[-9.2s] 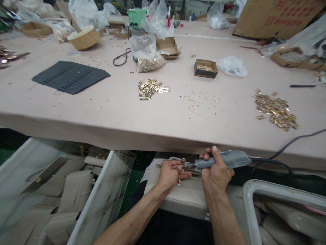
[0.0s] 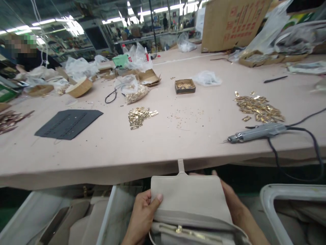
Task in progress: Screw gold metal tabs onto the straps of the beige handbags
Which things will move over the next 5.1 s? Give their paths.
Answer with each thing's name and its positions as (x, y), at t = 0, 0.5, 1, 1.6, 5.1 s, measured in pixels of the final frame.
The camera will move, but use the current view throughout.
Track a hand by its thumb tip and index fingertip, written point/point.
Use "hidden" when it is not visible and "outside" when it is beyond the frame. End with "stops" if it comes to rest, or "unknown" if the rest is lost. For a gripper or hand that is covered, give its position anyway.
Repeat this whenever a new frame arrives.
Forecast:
beige handbag: (193, 212) (190, 207) (190, 211) (191, 204) hidden
left hand: (164, 194)/(169, 194) (153, 186)/(148, 182) (177, 157)/(188, 169) (194, 178)/(190, 172) unknown
right hand: (217, 171)/(203, 173) (206, 182)/(202, 177) (209, 185)/(203, 183) (207, 181)/(203, 179) (245, 120)/(244, 117)

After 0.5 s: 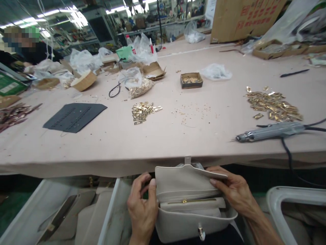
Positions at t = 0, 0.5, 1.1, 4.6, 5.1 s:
beige handbag: (193, 204) (192, 209) (194, 202) hidden (184, 201)
left hand: (155, 181)/(151, 177) (181, 155)/(192, 167) (198, 176)/(195, 170) unknown
right hand: (210, 180)/(206, 175) (213, 184)/(207, 181) (212, 180)/(207, 177) (256, 117)/(255, 114) (229, 158)/(225, 151)

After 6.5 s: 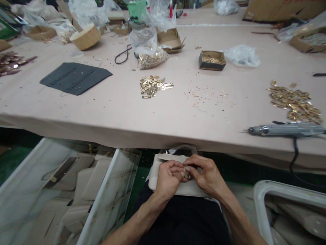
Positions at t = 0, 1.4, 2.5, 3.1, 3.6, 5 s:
gold metal tab: (187, 175) hidden hidden hidden (191, 172) (185, 164)
left hand: (188, 174)/(185, 168) (195, 164)/(196, 157) (194, 166)/(199, 173) (195, 173)/(200, 168) (197, 173)/(196, 166) (192, 170)/(191, 173)
right hand: (189, 167)/(184, 167) (198, 166)/(192, 164) (190, 163)/(193, 167) (196, 171)/(193, 170) (194, 165)/(193, 167) (188, 163)/(190, 167)

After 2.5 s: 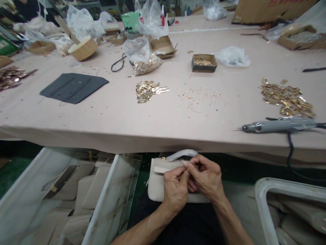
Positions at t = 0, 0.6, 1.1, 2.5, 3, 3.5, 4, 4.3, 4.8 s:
beige handbag: (180, 180) (179, 180) (181, 180) (178, 182) (172, 180) (173, 181) (171, 177) (172, 173) (173, 171)
gold metal tab: hidden hidden (188, 173) (182, 165) (178, 167) (174, 165) (172, 164) (173, 162) (175, 158)
left hand: (191, 167)/(196, 174) (192, 173)/(196, 169) (193, 173)/(193, 166) (189, 171)/(188, 174) (183, 169)/(184, 168) (178, 165)/(177, 166) (175, 163)/(175, 166) (176, 160)/(175, 163) (177, 156)/(177, 160)
right hand: (187, 164)/(190, 168) (193, 171)/(189, 170) (190, 166)/(190, 168) (185, 164)/(187, 168) (179, 163)/(181, 164) (150, 135)/(146, 130) (146, 104)/(148, 105) (139, 100)/(143, 97) (142, 99)/(141, 97)

